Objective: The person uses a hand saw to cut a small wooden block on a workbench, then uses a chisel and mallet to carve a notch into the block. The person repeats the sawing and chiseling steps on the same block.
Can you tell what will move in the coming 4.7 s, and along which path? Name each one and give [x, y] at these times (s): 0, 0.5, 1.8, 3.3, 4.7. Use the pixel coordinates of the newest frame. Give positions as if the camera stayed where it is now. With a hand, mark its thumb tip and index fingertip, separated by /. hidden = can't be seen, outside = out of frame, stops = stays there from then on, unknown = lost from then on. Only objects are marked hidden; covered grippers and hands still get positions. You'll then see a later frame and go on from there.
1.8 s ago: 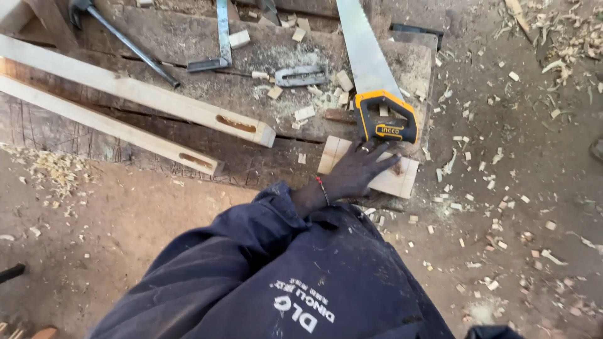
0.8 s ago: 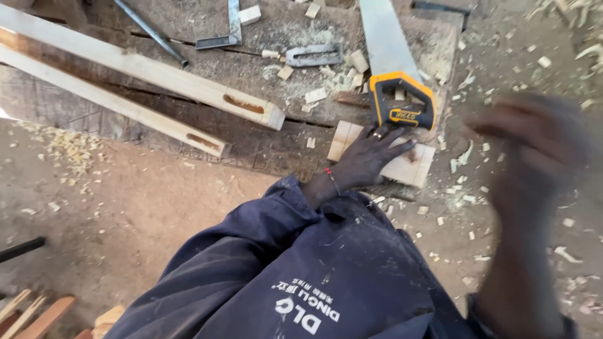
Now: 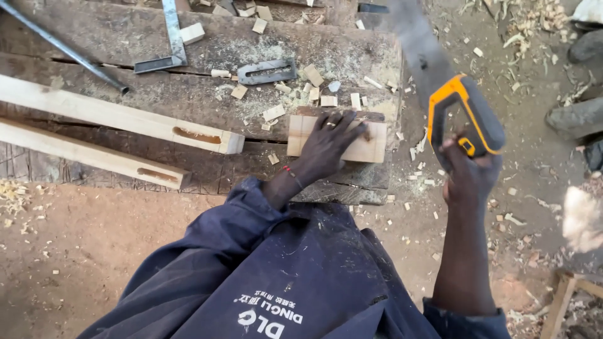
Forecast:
hand saw with orange and black handle: [441, 85] [435, 146] [405, 194] [419, 161] [410, 189]
small pale wooden block: [336, 138] [338, 138] [343, 98] [353, 106] [348, 98]
left hand: [347, 165]/[365, 126] [377, 163]/[369, 117] [391, 73]/[377, 84] [379, 100]/[360, 69] [376, 89]/[351, 75]
right hand: [447, 139]/[460, 136] [421, 209]/[420, 210] [392, 251]/[389, 262] [407, 213]/[402, 230] [400, 251]/[398, 274]

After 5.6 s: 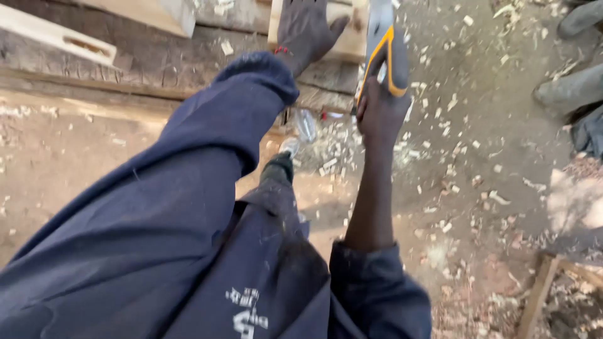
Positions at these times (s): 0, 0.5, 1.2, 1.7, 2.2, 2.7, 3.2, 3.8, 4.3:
hand saw with orange and black handle: [381, 33] [385, 26] [372, 82] [383, 49] [379, 39] [385, 18] [384, 32] [381, 42] [360, 134]
right hand: [367, 89]/[367, 114] [372, 72]/[376, 92] [359, 152]/[358, 176] [365, 118]/[364, 144] [367, 95]/[366, 113] [366, 76]/[366, 104] [362, 103]/[366, 101] [360, 110]/[353, 130] [346, 208]/[342, 224]

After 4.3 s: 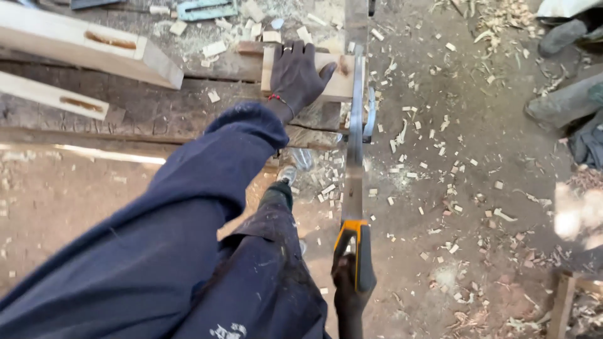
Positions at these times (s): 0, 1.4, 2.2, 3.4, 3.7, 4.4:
hand saw with orange and black handle: [354, 174] [367, 69] [351, 184] [357, 177] [361, 131] [353, 199]
small pale wooden block: [311, 74] [310, 79] [304, 95] [306, 102] [306, 106] [311, 103]
left hand: [335, 62]/[313, 53] [337, 74]/[315, 61] [329, 80]/[309, 72] [329, 89]/[309, 75] [328, 83]/[308, 70] [330, 83]/[310, 72]
right hand: [346, 248]/[343, 265] [357, 121]/[358, 148] [348, 252]/[349, 273] [351, 235]/[353, 258] [351, 175]/[353, 200] [349, 262]/[347, 273]

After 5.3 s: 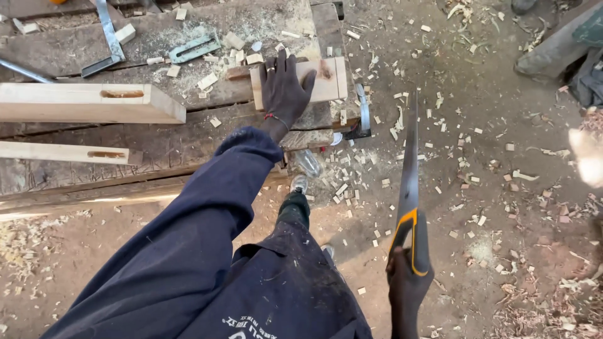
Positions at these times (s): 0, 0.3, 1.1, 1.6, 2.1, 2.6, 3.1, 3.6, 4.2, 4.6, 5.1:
hand saw with orange and black handle: [410, 188] [413, 196] [423, 109] outside outside outside stops
small pale wooden block: [299, 83] [304, 100] [298, 87] [386, 48] stops
flat slotted metal chisel blade: [195, 48] [195, 48] [195, 48] [206, 32] [173, 42] [103, 62] outside outside outside [105, 49] outside
brown wooden club mallet: hidden hidden hidden hidden hidden hidden outside [16, 17] outside [410, 139] [571, 199]
left hand: [312, 71]/[294, 59] [314, 111]/[299, 88] [305, 78]/[298, 69] [254, 66]/[244, 48] [251, 65]/[244, 50] [247, 91]/[226, 66] [103, 108]/[126, 107] [63, 181]/[84, 172] [100, 117]/[116, 105] [172, 58]/[190, 43] outside
right hand: [397, 246]/[395, 260] [401, 253]/[398, 266] [394, 198]/[408, 173] [301, 38]/[291, 1] [291, 51]/[280, 27] [260, 92]/[259, 87] [117, 49]/[120, 49] [72, 55]/[88, 59] [243, 98]/[234, 88] [354, 206]/[356, 179] [447, 227]/[462, 214]

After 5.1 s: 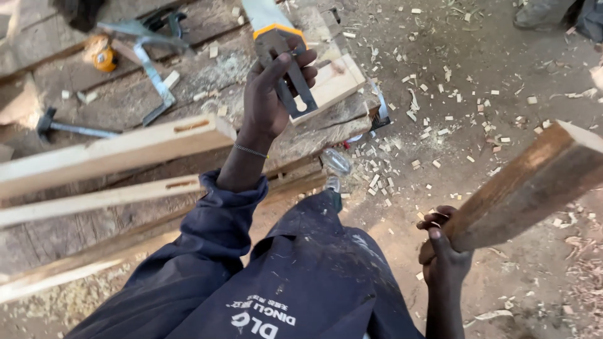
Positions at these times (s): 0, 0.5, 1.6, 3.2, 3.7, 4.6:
flat slotted metal chisel blade: [286, 75] [368, 23] [376, 16] [376, 39] [376, 36] [392, 38]
brown wooden club mallet: [518, 193] [485, 183] [473, 89] [411, 112] [467, 68] [478, 84]
left hand: [286, 57]/[296, 42] [379, 13]/[387, 27] [385, 20]/[372, 33] [389, 43]/[382, 64] [386, 48]/[379, 65] [400, 48]/[405, 61]
right hand: [432, 231]/[445, 215] [434, 233]/[429, 219] [465, 130]/[444, 139] [413, 161]/[424, 143] [451, 134]/[446, 128] [470, 124]/[468, 119]

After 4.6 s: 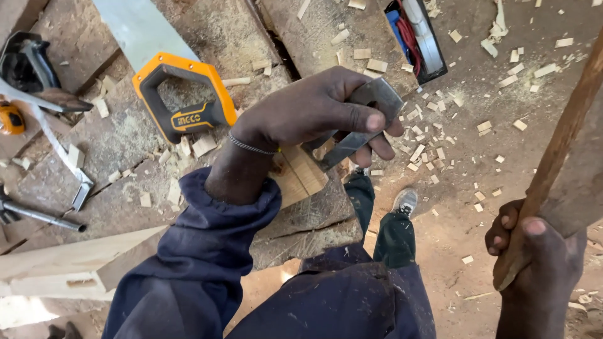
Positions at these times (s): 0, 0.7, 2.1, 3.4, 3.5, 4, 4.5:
flat slotted metal chisel blade: [360, 125] [362, 124] [368, 145] [360, 149] [368, 149] [308, 151] [347, 97]
brown wooden club mallet: [565, 174] [570, 186] [538, 197] [550, 203] [550, 202] [558, 204] [559, 211]
left hand: [384, 126]/[406, 125] [386, 127]/[407, 129] [397, 154]/[393, 158] [385, 160]/[406, 159] [388, 162]/[409, 158] [328, 158]/[341, 157] [353, 114]/[375, 106]
right hand: [531, 224]/[543, 180] [539, 226]/[545, 189] [452, 279]/[467, 240] [492, 270]/[508, 255] [493, 270]/[509, 254] [499, 271]/[518, 252] [503, 271]/[519, 257]

